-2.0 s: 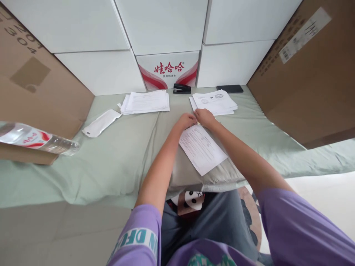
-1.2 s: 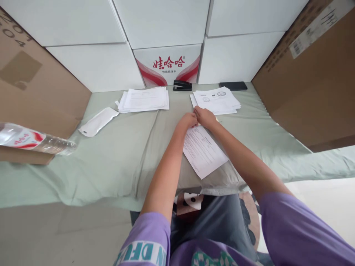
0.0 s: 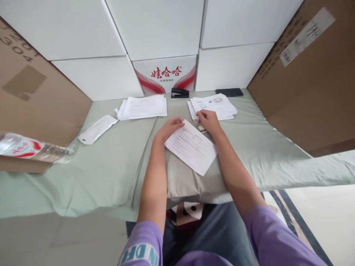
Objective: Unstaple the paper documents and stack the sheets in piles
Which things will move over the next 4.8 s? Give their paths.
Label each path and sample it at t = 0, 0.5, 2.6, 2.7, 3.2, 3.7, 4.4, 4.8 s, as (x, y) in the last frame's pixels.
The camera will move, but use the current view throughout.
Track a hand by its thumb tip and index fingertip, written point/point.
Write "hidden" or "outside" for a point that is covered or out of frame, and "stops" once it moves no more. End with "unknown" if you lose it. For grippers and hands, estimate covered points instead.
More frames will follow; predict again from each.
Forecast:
white printed document: (191, 147) (178, 116) (215, 105) stops
white printed sheets with stamps: (145, 106) (145, 106) (145, 106) (146, 105) (148, 104) (182, 108) (188, 104) (189, 104)
left hand: (185, 124)/(182, 125) (152, 109)/(150, 113) (163, 118)/(158, 108) (162, 117)/(158, 108) (153, 109)/(155, 111) (188, 123)/(188, 123) (158, 113)/(158, 111) (157, 111)/(157, 113)
right hand: (198, 113)/(197, 119) (196, 124)/(192, 124) (232, 106)/(238, 104) (232, 106)/(237, 105) (233, 102)/(234, 100) unknown

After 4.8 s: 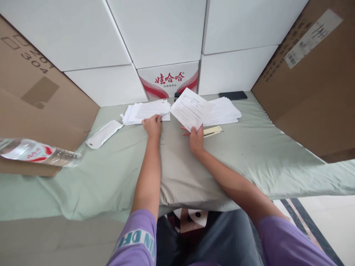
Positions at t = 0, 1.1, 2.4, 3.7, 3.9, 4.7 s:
cream stapler: (212, 132) (212, 132) (212, 132) (203, 133) (203, 132) (200, 134)
white printed sheets with stamps: (191, 109) (180, 123) (171, 122) (177, 140) stops
left hand: (160, 116)/(161, 118) (167, 130)/(165, 125) (154, 124)/(157, 123) (164, 132)/(164, 133) stops
right hand: (192, 125)/(199, 115) (187, 130)/(186, 121) (191, 126)/(189, 120) (204, 122)/(203, 125) (205, 120)/(203, 123) (199, 124)/(199, 126)

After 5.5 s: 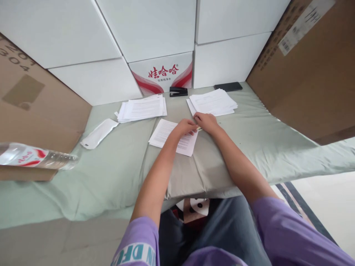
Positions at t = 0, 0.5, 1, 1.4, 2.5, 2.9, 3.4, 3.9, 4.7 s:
cream stapler: (199, 128) (198, 128) (199, 128) (200, 126) (205, 122) stops
white printed sheets with stamps: (169, 136) (170, 136) (171, 136) (170, 137) (176, 137) (181, 126) (221, 83) (210, 99) (213, 100)
left hand: (199, 127)/(197, 129) (199, 127)/(195, 126) (198, 126)/(194, 126) (193, 128)/(196, 128) (165, 113)/(167, 116) (166, 115)/(167, 119) (165, 115)/(166, 118) (169, 118)/(171, 120) (169, 118)/(171, 121)
right hand: (197, 117)/(194, 119) (196, 118)/(193, 120) (197, 118)/(194, 118) (203, 113)/(198, 112) (187, 129)/(188, 132) (192, 113)/(194, 117) (234, 92)/(226, 96) (212, 109)/(209, 104) (212, 112)/(209, 107)

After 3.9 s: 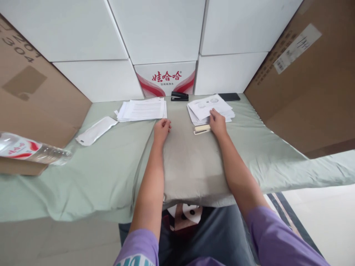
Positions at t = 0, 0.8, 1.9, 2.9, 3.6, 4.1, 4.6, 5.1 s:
white text sheet: (145, 109) (145, 109) (145, 109) (146, 108) (147, 109) (170, 113) (187, 106) (185, 106)
left hand: (169, 121)/(171, 124) (169, 122)/(171, 125) (169, 122)/(171, 125) (159, 117)/(161, 116) (149, 109)/(149, 117) (174, 110)/(173, 115) (164, 122)/(164, 114) (154, 112)/(155, 116)
right hand: (211, 117)/(208, 111) (211, 119)/(208, 114) (206, 117)/(204, 114) (167, 126)/(167, 130) (166, 125)/(166, 128) (169, 119)/(170, 115) (188, 117)/(190, 112) (187, 117)/(188, 112)

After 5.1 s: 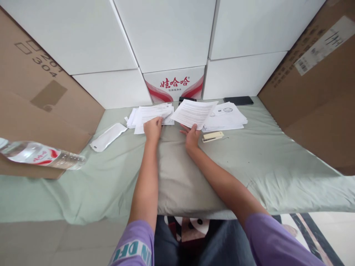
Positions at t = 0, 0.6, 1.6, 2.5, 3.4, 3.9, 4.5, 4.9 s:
white text sheet: (193, 113) (186, 115) (196, 115) (180, 118) (161, 118) (150, 118) stops
white printed form sheets: (154, 115) (152, 115) (179, 115) (164, 107) (108, 100) (119, 95) (179, 111) (174, 135)
left hand: (161, 118)/(162, 123) (156, 115)/(157, 123) (188, 126)/(190, 121) (162, 111)/(164, 107) (101, 117)/(83, 112) (111, 109)/(92, 101) (163, 118)/(162, 110) (163, 135)/(164, 129)
right hand: (195, 124)/(195, 118) (192, 122)/(186, 124) (188, 120)/(185, 124) (185, 122)/(181, 128) unknown

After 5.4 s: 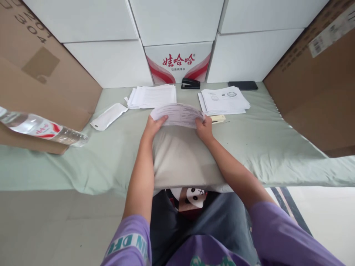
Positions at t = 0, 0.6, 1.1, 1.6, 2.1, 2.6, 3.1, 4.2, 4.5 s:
cream stapler: (218, 119) (218, 119) (218, 119) (218, 119) (218, 119) (218, 119) (218, 119) (210, 121) (210, 121)
white printed form sheets: (177, 115) (179, 113) (179, 109) (181, 110) (180, 113) (179, 112) (179, 109) (184, 139) (182, 138)
left hand: (169, 117)/(166, 110) (169, 114)/(168, 110) (167, 111)/(166, 109) (169, 113)/(167, 109) (164, 109)/(163, 109) (164, 111)/(162, 109) (148, 103)/(157, 106) (171, 124)/(173, 123) (171, 122)/(172, 122)
right hand: (196, 119)/(193, 121) (196, 118)/(191, 120) (211, 109)/(207, 108) (201, 110)/(203, 104) (202, 110)/(198, 107) (204, 108)/(202, 100) (202, 118)/(190, 113) (213, 119)/(208, 117) (213, 118)/(208, 118)

